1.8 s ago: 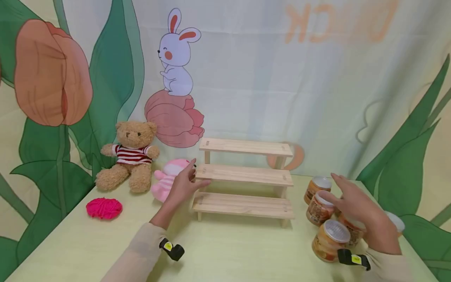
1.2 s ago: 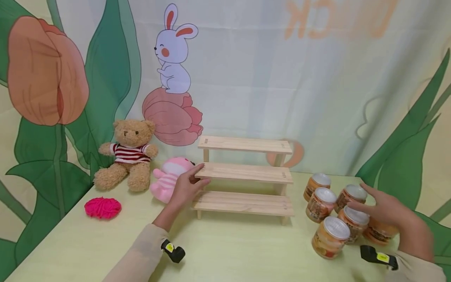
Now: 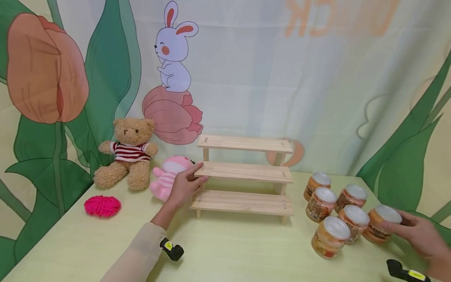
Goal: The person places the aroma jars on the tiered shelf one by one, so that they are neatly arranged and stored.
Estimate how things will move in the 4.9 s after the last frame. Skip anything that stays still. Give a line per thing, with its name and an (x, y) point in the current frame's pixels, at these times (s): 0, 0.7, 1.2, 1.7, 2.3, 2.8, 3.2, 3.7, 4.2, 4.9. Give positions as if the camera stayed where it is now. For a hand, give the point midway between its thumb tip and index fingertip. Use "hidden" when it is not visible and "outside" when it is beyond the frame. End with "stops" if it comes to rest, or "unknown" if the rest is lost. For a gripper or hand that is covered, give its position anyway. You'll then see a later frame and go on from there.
orange aroma jar with dark lettering: (381, 224) (380, 183) (312, 181) (259, 171) (239, 136) (234, 134) (231, 130) stops
right hand: (368, 209) (371, 171) (307, 169) (255, 161) (235, 128) (232, 126) (231, 121) (231, 123) (250, 131) (326, 153)

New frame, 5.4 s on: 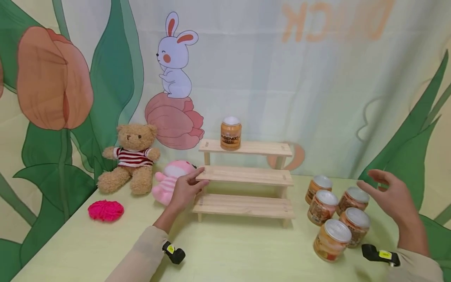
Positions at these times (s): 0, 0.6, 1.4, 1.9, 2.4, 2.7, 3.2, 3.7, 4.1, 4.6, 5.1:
orange aroma jar with picture label: (353, 201) (353, 201) (355, 201) (364, 193) (363, 187) (361, 182) (341, 180) (317, 179) (308, 180) (309, 181) (297, 182)
right hand: (352, 174) (349, 188) (349, 189) (358, 181) unknown

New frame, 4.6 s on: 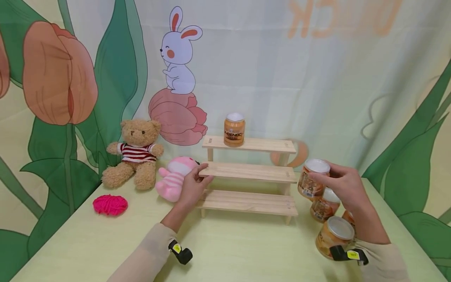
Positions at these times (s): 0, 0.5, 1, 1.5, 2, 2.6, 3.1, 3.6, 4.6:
orange aroma jar with picture label: (313, 179) (301, 179) (291, 158) (279, 145) (272, 138) (269, 134) stops
right hand: (307, 165) (295, 165) (286, 146) (274, 135) (266, 129) (262, 130) (263, 130) (273, 131) (325, 170)

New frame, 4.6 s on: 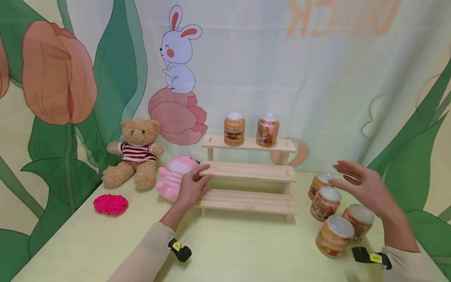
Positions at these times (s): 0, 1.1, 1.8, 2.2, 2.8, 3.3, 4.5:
orange aroma jar with picture label: (358, 222) (358, 222) (357, 219) (362, 213) (363, 193) (342, 186) (265, 183)
right hand: (325, 169) (344, 203) (345, 209) (353, 199) (354, 180) (335, 177) (260, 172)

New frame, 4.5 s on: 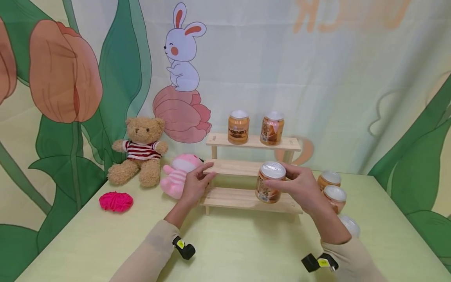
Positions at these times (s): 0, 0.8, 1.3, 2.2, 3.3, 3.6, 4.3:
orange aroma jar with picture label: (270, 183) (238, 168) (233, 160) (236, 156) stops
right hand: (264, 171) (232, 157) (228, 151) (234, 153) (272, 157) (296, 155) (326, 171)

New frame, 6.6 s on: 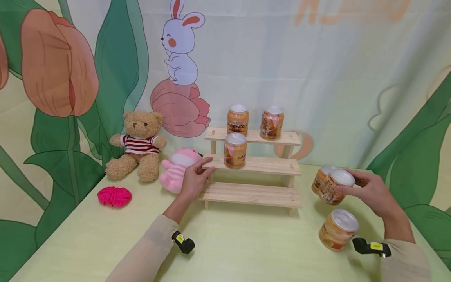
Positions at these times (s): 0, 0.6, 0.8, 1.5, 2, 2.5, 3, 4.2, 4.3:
orange aroma jar with picture label: (335, 187) (334, 181) (327, 180) (301, 178) (283, 172) (271, 160) (266, 154) stops
right hand: (329, 178) (327, 170) (321, 169) (294, 166) (276, 159) (265, 148) (262, 144) (268, 146) (271, 148)

